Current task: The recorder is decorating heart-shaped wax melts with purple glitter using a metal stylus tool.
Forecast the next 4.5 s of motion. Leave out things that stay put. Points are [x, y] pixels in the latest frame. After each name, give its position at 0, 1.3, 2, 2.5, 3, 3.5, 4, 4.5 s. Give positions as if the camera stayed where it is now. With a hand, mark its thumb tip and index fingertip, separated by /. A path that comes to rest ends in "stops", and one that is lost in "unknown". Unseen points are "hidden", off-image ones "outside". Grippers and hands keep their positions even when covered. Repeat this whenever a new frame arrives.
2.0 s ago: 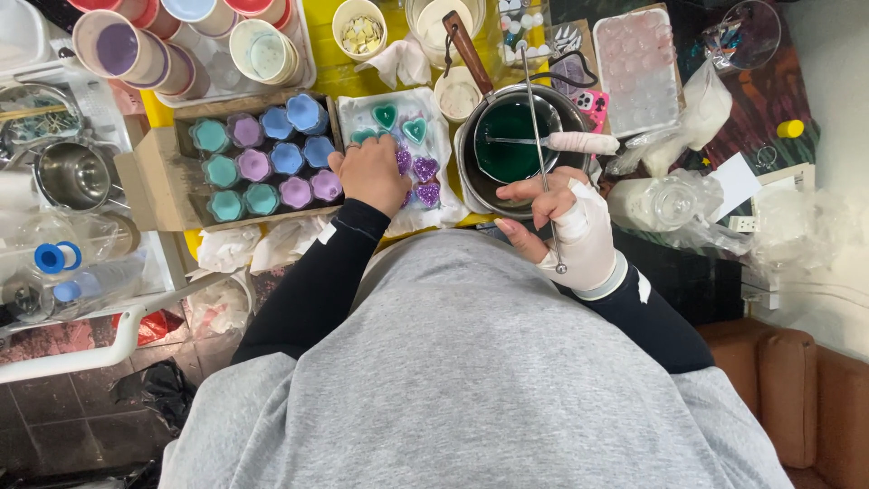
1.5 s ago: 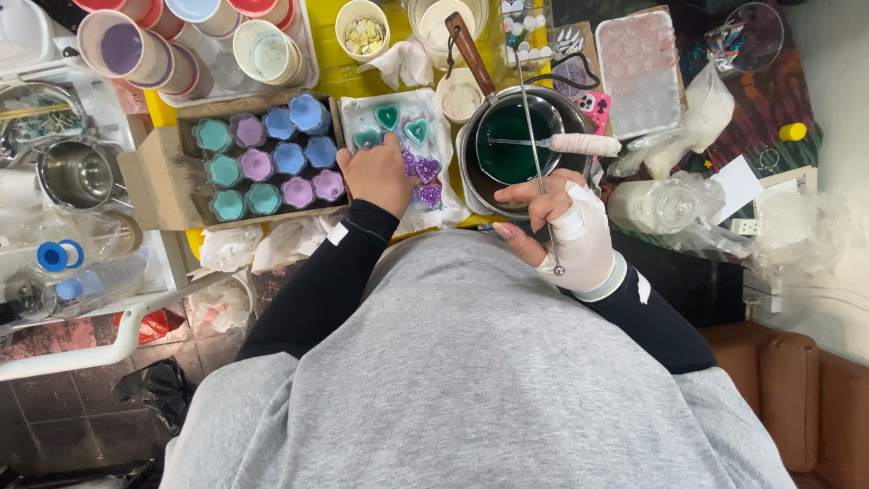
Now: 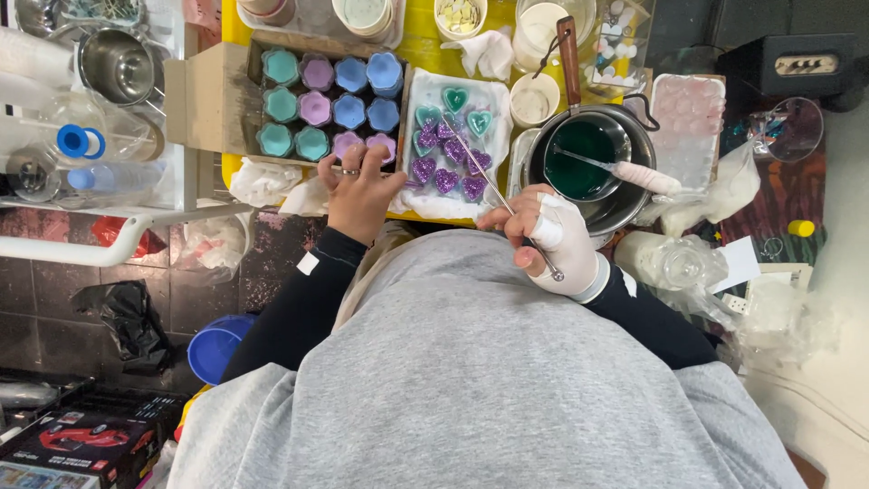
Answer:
long metal stylus with ball end: [500, 194] [551, 178] [597, 176] [586, 177] [577, 179] [594, 165] [605, 154] [622, 163]
teal heart wax melt with purple glitter: [424, 141] [424, 141] [424, 141] [420, 138] [431, 158] [472, 171] stops
purple glitter tube: hidden [508, 197] [549, 216] [540, 217] [536, 216] [526, 190] [517, 197] [513, 202]
left hand: [390, 187]/[398, 183] [432, 171]/[421, 145] [433, 150]/[405, 137] [411, 149]/[397, 137] [437, 174]/[419, 143] [480, 194]/[464, 149] [481, 200]/[477, 151] [475, 203]/[472, 151]
right hand: [512, 263]/[521, 245] [514, 208]/[544, 216] [549, 227]/[582, 235] [546, 230]/[575, 237] [537, 225]/[568, 233] [533, 212]/[568, 219] [534, 209]/[569, 223] [519, 215]/[552, 229]

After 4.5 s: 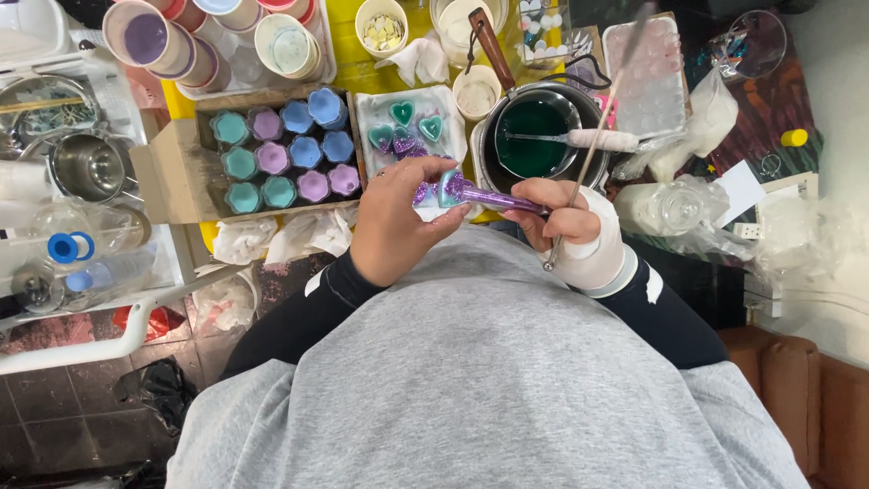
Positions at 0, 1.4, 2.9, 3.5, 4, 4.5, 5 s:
long metal stylus with ball end: [597, 136] [568, 140] [564, 122] [552, 121] [554, 123] [542, 127] [454, 178]
teal heart wax melt with purple glitter: [451, 187] [447, 189] [443, 192] [444, 188] [442, 183] [433, 186] [338, 185]
purple glitter tube: [502, 200] [493, 198] [489, 189] [486, 187] [487, 188] [486, 183] [433, 189]
left hand: [466, 210]/[450, 162] [461, 210]/[446, 165] [460, 210]/[442, 168] [458, 207]/[439, 164] [456, 203]/[429, 166] [448, 204]/[426, 158] [364, 197]/[332, 160]
right hand: [512, 210]/[546, 217] [499, 210]/[541, 215] [501, 203]/[550, 183] [499, 204]/[540, 186] [498, 203]/[540, 188] [497, 199]/[528, 192] [421, 197]/[450, 189]

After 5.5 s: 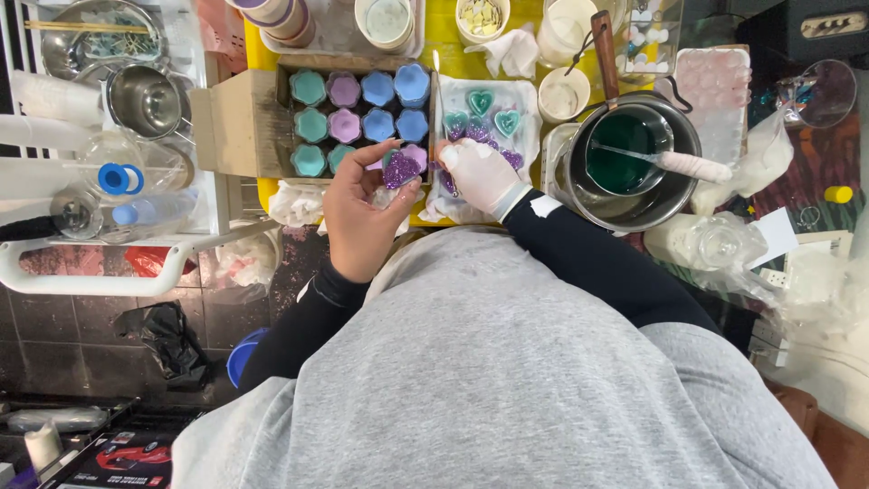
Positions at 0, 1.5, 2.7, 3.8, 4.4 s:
long metal stylus with ball end: [441, 136] [451, 185] [625, 170] [613, 218] [608, 223]
teal heart wax melt with purple glitter: [399, 168] [399, 168] [509, 187] [507, 181] [507, 173]
left hand: [417, 185]/[393, 148] [418, 186]/[393, 148] [510, 210]/[519, 161] [509, 202]/[466, 99] [506, 194]/[454, 91]
right hand: [450, 165]/[441, 153] [438, 210]/[437, 202] [624, 210]/[606, 198] [631, 236]/[598, 231] [621, 246]/[593, 241]

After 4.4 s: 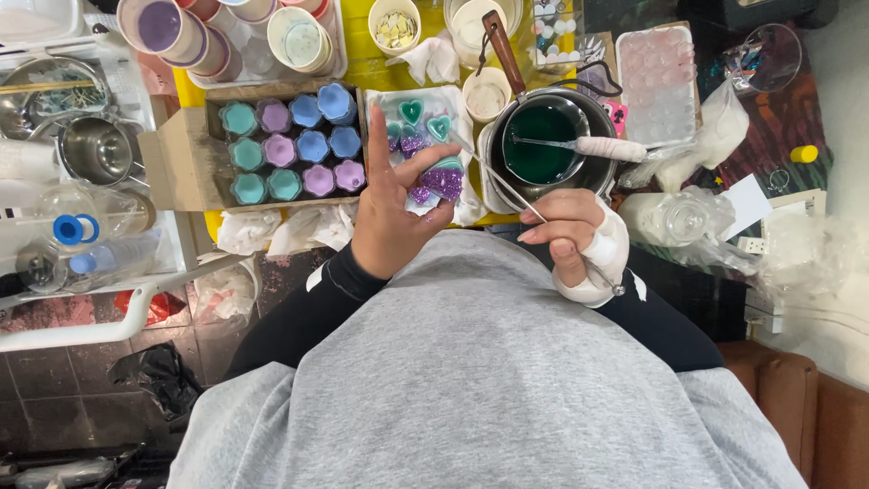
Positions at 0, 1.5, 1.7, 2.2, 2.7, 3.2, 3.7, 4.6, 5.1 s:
long metal stylus with ball end: [542, 217] [515, 207] [516, 208] [516, 203] [512, 204] [513, 202] [546, 162] [547, 159] [535, 154]
teal heart wax melt with purple glitter: [443, 179] [443, 179] [444, 178] [444, 178] [445, 179] [445, 180] [459, 203] [480, 208] [474, 214]
left hand: [450, 200]/[371, 109] [455, 202]/[367, 112] [455, 200]/[366, 114] [457, 200]/[369, 113] [456, 200]/[370, 115] [457, 201]/[370, 115] [460, 226]/[392, 114] [465, 235]/[463, 147] [474, 245]/[473, 151]
right hand: [555, 238]/[533, 236] [534, 230]/[514, 228] [533, 231]/[512, 226] [532, 229]/[513, 222] [525, 231]/[511, 224] [531, 228]/[514, 223] [519, 242]/[544, 219] [502, 225]/[542, 221] [478, 248]/[532, 214]

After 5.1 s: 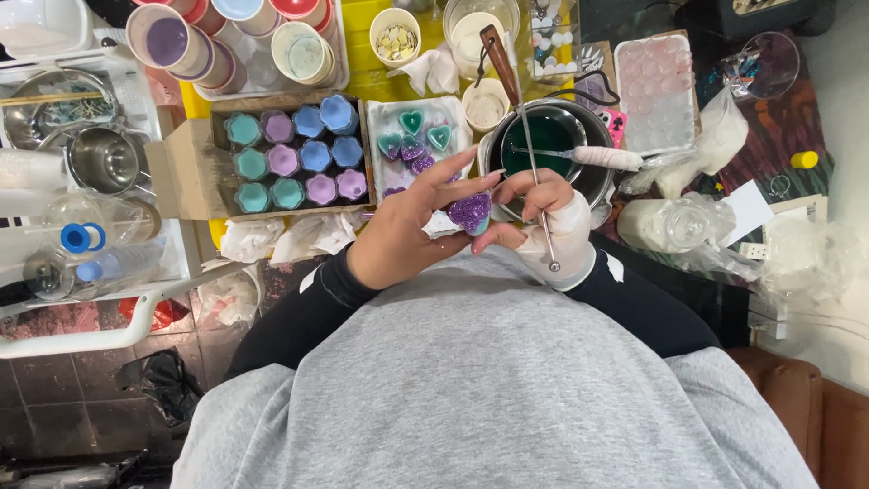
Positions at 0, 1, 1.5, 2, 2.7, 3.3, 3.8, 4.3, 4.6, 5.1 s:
long metal stylus with ball end: [531, 152] [521, 161] [521, 167] [541, 163] [503, 193] [496, 214] [479, 184] [485, 212] [486, 211] [488, 192]
teal heart wax melt with purple glitter: [471, 212] [461, 217] [466, 209] [454, 190] [444, 177] [432, 180] stops
left hand: [472, 242]/[469, 149] [469, 235]/[456, 180] [464, 230]/[459, 157] [449, 212]/[450, 167] [446, 197]/[431, 158] [446, 196]/[418, 169] [446, 196]/[414, 172] stops
right hand: [476, 246]/[528, 211] [482, 222]/[521, 216] [477, 226]/[527, 231] [521, 242]/[537, 210] [511, 230]/[507, 238] [497, 231]/[493, 241] [497, 226]/[488, 227] [489, 229]/[478, 237] [489, 226]/[481, 236] [499, 219]/[487, 224]

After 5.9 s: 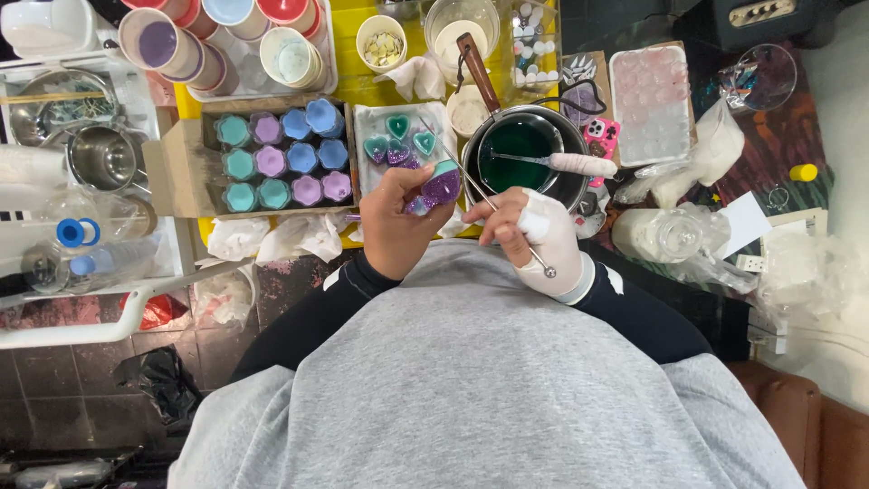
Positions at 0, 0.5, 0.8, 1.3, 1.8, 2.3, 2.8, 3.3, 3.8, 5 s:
long metal stylus with ball end: [483, 196] [507, 184] [507, 173] [453, 183] [461, 183] [473, 191] [462, 189] [453, 195] stops
teal heart wax melt with purple glitter: [441, 183] [442, 180] [434, 173] [394, 161] [409, 169] [407, 163] [410, 168] stops
left hand: [452, 197]/[430, 173] [454, 198]/[430, 163] [448, 197]/[427, 156] [402, 183]/[385, 141] [408, 197]/[404, 148] [389, 163]/[412, 143] [387, 153]/[427, 160] [393, 159]/[431, 163] [392, 162]/[425, 157] [387, 163]/[422, 154]
right hand: [496, 229]/[487, 239] [512, 217]/[499, 220] [520, 205]/[504, 213] [446, 223]/[444, 211] [464, 205]/[452, 208] [480, 214]/[467, 221] [460, 209]/[453, 214] [453, 213]/[448, 219] [455, 205]/[448, 213] [449, 206]/[442, 210]

